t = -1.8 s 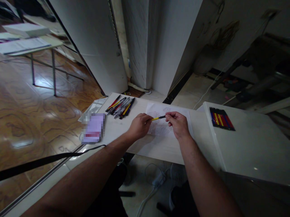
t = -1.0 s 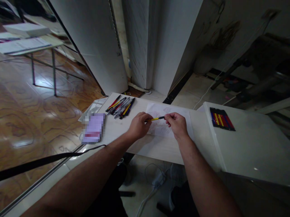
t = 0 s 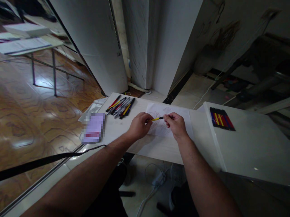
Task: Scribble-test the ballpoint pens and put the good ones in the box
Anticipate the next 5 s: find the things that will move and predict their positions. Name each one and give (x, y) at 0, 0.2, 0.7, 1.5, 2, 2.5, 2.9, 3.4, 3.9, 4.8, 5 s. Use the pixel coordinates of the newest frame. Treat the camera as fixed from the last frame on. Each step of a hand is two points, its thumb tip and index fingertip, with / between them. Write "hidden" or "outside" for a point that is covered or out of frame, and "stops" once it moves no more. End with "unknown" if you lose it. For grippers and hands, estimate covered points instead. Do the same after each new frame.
right hand: (164, 115)/(166, 118) (164, 114)/(166, 118) (164, 117)/(165, 115) (164, 117)/(164, 116) (164, 117)/(164, 115) (163, 117)/(164, 117) (164, 117)/(164, 115) (163, 116)/(164, 116) (163, 117)/(163, 115) (167, 115)/(168, 113) (168, 115)/(168, 113)

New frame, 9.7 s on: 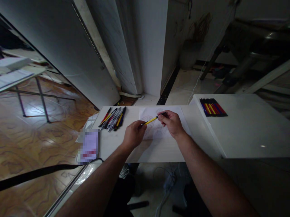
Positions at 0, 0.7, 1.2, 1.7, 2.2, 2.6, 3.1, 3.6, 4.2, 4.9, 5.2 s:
yellow and black ballpoint pen: (152, 120) (151, 121) (163, 109) (173, 113) (169, 118) (169, 119) (168, 119) (169, 119) (167, 118) stops
left hand: (145, 126)/(145, 124) (142, 123)/(142, 121) (145, 130)/(146, 124) (149, 133)/(150, 127) stops
right hand: (158, 116)/(158, 115) (158, 122)/(157, 121) (163, 117)/(164, 116) (162, 117)/(164, 116) (159, 121)/(159, 120) (158, 123)/(160, 121) (159, 123)/(160, 121) (159, 123)/(160, 121) (159, 121)/(159, 120) stops

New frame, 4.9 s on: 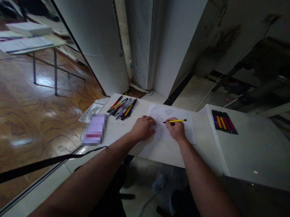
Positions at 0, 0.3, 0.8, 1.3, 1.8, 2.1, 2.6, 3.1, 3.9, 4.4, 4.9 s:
yellow and black ballpoint pen: (175, 121) (175, 121) (175, 121) (176, 122) (175, 121) (176, 121) (175, 121) (176, 121) (177, 121) (177, 121) (169, 123)
right hand: (167, 122)/(166, 121) (167, 122)/(166, 121) (167, 122)/(166, 122) (167, 122)/(166, 122) (168, 121)/(167, 121) (167, 121)/(167, 121) (168, 121)/(167, 120) (168, 121)/(167, 121) (168, 121)/(168, 120) (168, 121)/(168, 119) (172, 120)/(169, 114)

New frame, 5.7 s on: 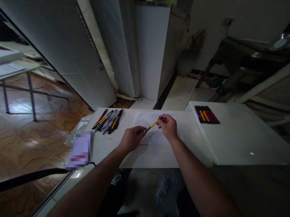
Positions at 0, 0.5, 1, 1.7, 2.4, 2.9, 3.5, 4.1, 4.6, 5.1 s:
yellow and black ballpoint pen: (155, 124) (156, 125) (152, 123) (151, 122) (154, 120) (156, 121) (156, 121) (158, 124) (160, 124) (161, 123)
left hand: (146, 133)/(147, 129) (146, 135)/(148, 132) (146, 137)/(148, 135) (148, 135)/(148, 135) (145, 134)/(145, 133) (141, 136)/(143, 132) stops
right hand: (159, 120)/(160, 118) (157, 120)/(159, 118) (153, 124)/(155, 119) (146, 130)/(151, 128) (150, 127)/(155, 127) (152, 128)/(157, 126) (152, 128)/(153, 126) (154, 131)/(156, 130) (155, 131)/(157, 130) (156, 129)/(159, 127)

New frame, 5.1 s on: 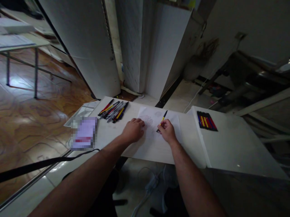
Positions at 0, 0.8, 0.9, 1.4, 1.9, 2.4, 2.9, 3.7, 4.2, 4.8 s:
yellow and black ballpoint pen: (162, 121) (174, 122) (179, 123) (213, 123) (217, 121) (216, 120) (215, 121) stops
left hand: (141, 131)/(144, 127) (151, 131)/(151, 128) (153, 131)/(153, 128) (159, 130)/(157, 128) (159, 130)/(157, 127) (159, 130)/(157, 127) (159, 130)/(157, 127) (158, 132)/(158, 128) (148, 134)/(149, 130) (130, 122)/(126, 117)
right hand: (157, 126)/(160, 124) (171, 128)/(173, 127) (176, 128)/(177, 127) (209, 127)/(209, 126) (216, 125)/(217, 125) (215, 125)/(215, 124) (215, 125)/(214, 124) (219, 125)/(219, 124) (167, 131)/(166, 128) (162, 131)/(163, 127)

